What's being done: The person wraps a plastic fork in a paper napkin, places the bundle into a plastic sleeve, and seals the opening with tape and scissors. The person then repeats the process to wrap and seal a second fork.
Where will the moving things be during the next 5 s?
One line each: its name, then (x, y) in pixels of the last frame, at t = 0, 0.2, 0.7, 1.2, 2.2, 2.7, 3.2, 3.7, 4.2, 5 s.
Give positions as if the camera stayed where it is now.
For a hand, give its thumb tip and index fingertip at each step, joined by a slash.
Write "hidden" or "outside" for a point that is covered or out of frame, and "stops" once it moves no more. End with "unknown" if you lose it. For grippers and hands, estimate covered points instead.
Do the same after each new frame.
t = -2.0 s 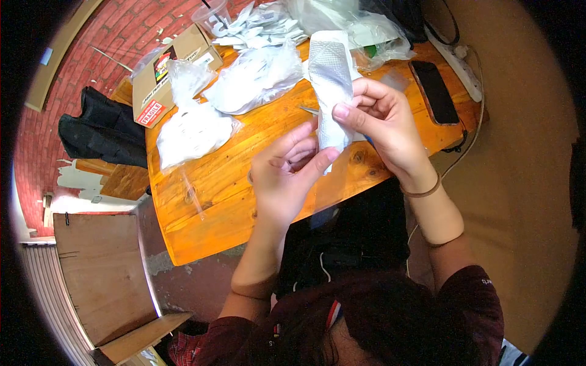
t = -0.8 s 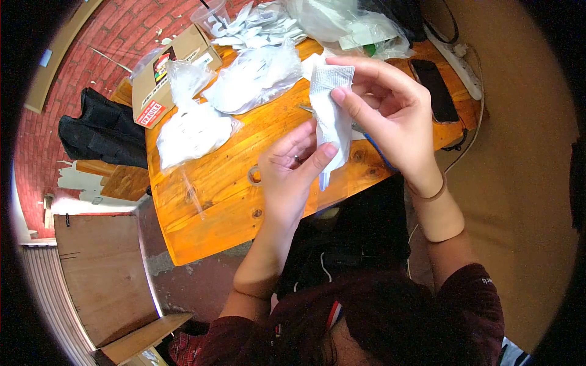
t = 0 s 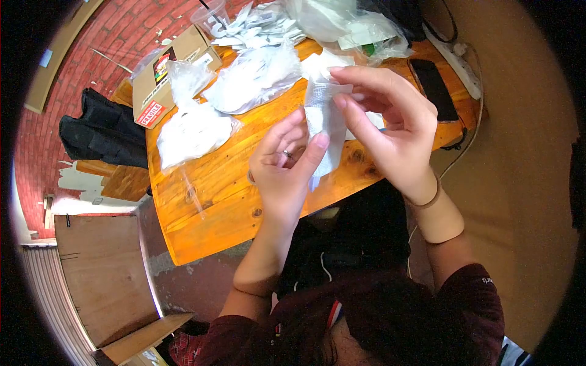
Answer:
napkin-wrapped cutlery bundle: (325, 128) (322, 132) (318, 169) (314, 191) (314, 183) (302, 168) (301, 135) (300, 136) (305, 142) (317, 187)
clear plastic sleeve: hidden hidden hidden hidden (316, 162) (305, 144) (294, 112) (295, 109) (303, 126) (296, 132)
left hand: (322, 139)/(299, 110) (321, 135)/(294, 105) (316, 141)/(295, 111) (319, 162)/(315, 149) (316, 154)/(311, 131) (293, 133)/(291, 114) (271, 102)/(263, 83) (276, 110)/(265, 91) (305, 156)/(275, 122) (263, 113)/(246, 91)
right hand: (347, 102)/(339, 73) (349, 113)/(338, 94) (338, 144)/(333, 131) (343, 173)/(343, 155) (330, 159)/(318, 47) (309, 173)/(295, 51) (347, 91)/(324, 59) (340, 99)/(319, 55) (322, 119)/(318, 82) (287, 167)/(266, 137)

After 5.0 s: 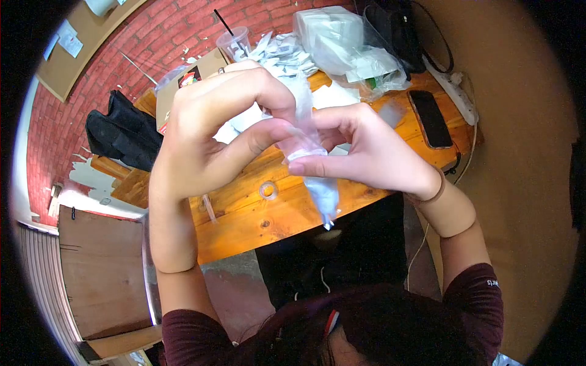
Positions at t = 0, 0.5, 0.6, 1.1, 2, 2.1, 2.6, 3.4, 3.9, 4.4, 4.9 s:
napkin-wrapped cutlery bundle: (320, 186) (311, 184) (313, 177) (308, 133) (324, 163) (326, 162) (328, 163) (320, 166) stops
clear plastic sleeve: (307, 146) (300, 153) (301, 144) (319, 175) (325, 177) (326, 172) (329, 168) (321, 170) stops
small roll of clear tape: (268, 190) (268, 190) (268, 190) (268, 190) (268, 190) (268, 190) (268, 190) (271, 189) (306, 189) (315, 195) (322, 192)
left hand: (288, 131)/(278, 116) (277, 115)/(267, 112) (269, 111)/(253, 110) (274, 158)/(273, 137) (321, 207)/(320, 197) (320, 203)/(318, 198) (320, 183)/(317, 185) (276, 195)/(264, 192) (311, 200)/(296, 192) (319, 199)/(303, 203) (336, 198)/(327, 175)
right hand: (299, 172)/(285, 151) (289, 168)/(285, 158) (290, 161)/(286, 152) (315, 163)/(299, 154) (339, 204)/(340, 197) (339, 201)/(339, 196) (337, 184)/(341, 183) (331, 176)/(341, 175) (323, 181)/(318, 170) (332, 176)/(335, 171) (344, 165)/(350, 142)

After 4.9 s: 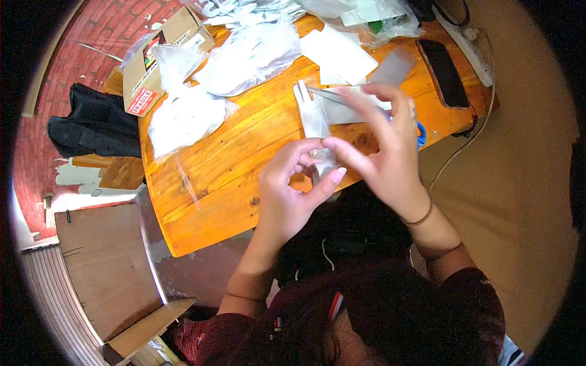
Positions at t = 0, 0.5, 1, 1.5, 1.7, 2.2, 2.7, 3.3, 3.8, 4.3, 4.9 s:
small roll of clear tape: (320, 163) (306, 169) (293, 184) (306, 196) (308, 195) (304, 192) (258, 165) stops
blue-handled scissors: (388, 113) (375, 116) (406, 170) (400, 175) (400, 176) (399, 173) (381, 112) (378, 117) stops
left hand: (338, 173)/(325, 144) (319, 177)/(303, 142) (304, 198)/(288, 156) (311, 220)/(308, 170) (313, 220)/(312, 171) (314, 206)/(303, 156) (277, 174)/(257, 133) (325, 193)/(305, 147) (325, 160)/(296, 126) (322, 158)/(306, 132) (333, 174)/(323, 152)
right hand: (348, 131)/(356, 99) (403, 146)/(405, 130) (449, 207)/(431, 172) (444, 211)/(421, 174) (443, 212)/(419, 174) (437, 201)/(423, 173) (409, 142)/(407, 128) (342, 139)/(341, 132) (328, 151)/(346, 101) (332, 152)/(348, 98) (362, 128)/(370, 96)

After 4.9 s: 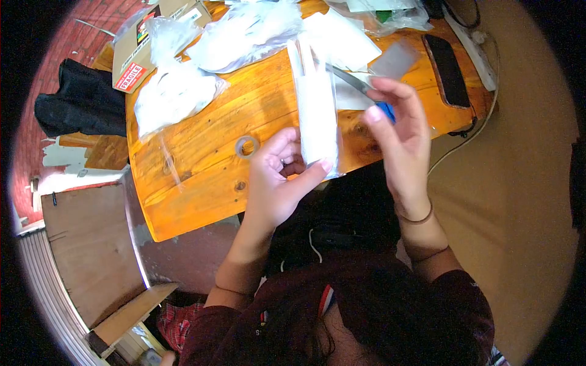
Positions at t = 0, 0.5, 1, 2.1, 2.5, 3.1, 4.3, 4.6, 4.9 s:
napkin-wrapped cutlery bundle: (317, 110) (322, 117) (323, 115) (330, 129) outside outside hidden hidden hidden
clear plastic sleeve: (318, 113) (323, 119) (324, 118) (330, 133) outside outside hidden hidden hidden
white paper napkin: hidden hidden (344, 38) (344, 38) (344, 38) (344, 38) (367, 52) (361, 97) (331, 80)
left hand: (328, 161)/(318, 137) (329, 166)/(321, 141) (330, 170)/(322, 144) (326, 187)/(325, 162) outside outside (267, 112)/(260, 73) (356, 145)/(324, 51) (301, 116)/(289, 95)
right hand: (364, 115)/(375, 82) (339, 143)/(343, 136) (333, 145)/(335, 133) (326, 151)/(378, 56) (419, 108)/(434, 83) (432, 113)/(433, 102) (370, 14)/(376, 28) (381, 11)/(366, 29) (347, 12)/(338, 39)

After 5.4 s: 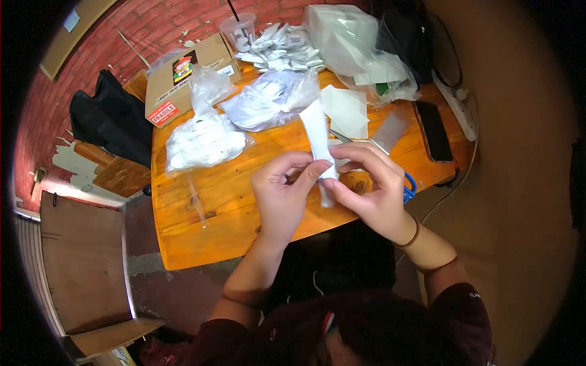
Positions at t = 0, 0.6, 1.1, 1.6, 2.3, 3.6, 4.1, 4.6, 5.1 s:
white paper napkin: (320, 146) (286, 156) (248, 167) (232, 175) (251, 168) (243, 173) (276, 169) (287, 179) (291, 177)
white plastic spoon: hidden hidden hidden hidden (248, 149) (245, 175) (299, 186) (311, 183) (315, 185)
white plastic fork: hidden hidden hidden hidden hidden (275, 57) (295, 177) (311, 177) (317, 180)
left hand: (324, 163)/(320, 160) (267, 153)/(267, 156) (247, 177)/(246, 166) (238, 187)/(216, 178) (240, 160)/(240, 147) (237, 162)/(238, 152) (287, 167)/(288, 158) (301, 171)/(302, 163) (320, 184)/(313, 166)
right hand: (331, 183)/(337, 152) (370, 117)/(366, 103) (265, 87)/(262, 85) (211, 140)/(214, 134) (295, 182)/(294, 175) (282, 46)/(287, 39) (298, 162)/(296, 152) (315, 158)/(312, 143) (315, 163)/(316, 149)

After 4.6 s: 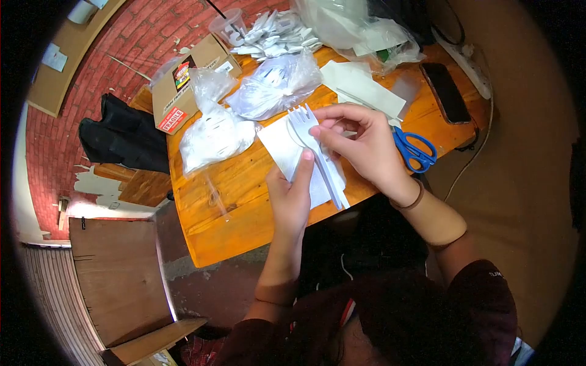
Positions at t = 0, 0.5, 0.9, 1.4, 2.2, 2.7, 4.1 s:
white paper napkin: (299, 160) (302, 157) (302, 154) (281, 150) (293, 153) (293, 156) (312, 160)
white plastic spoon: (320, 160) (324, 162) (325, 159) (296, 146) (301, 144) (305, 153) hidden
white plastic fork: (318, 154) (325, 156) (325, 154) (294, 144) (299, 143) (305, 152) (347, 159)
left hand: (307, 150)/(309, 142) (329, 160)/(320, 142) (328, 156)/(318, 139) (300, 145)/(274, 128) (268, 145)/(261, 121) (261, 154)/(250, 135) (294, 155)/(293, 153)
right hand: (318, 134)/(313, 119) (320, 139)/(320, 125) (323, 136)/(322, 119) (334, 160)/(333, 146) (343, 157)/(345, 145) (340, 164)/(339, 152) (329, 187)/(314, 141)

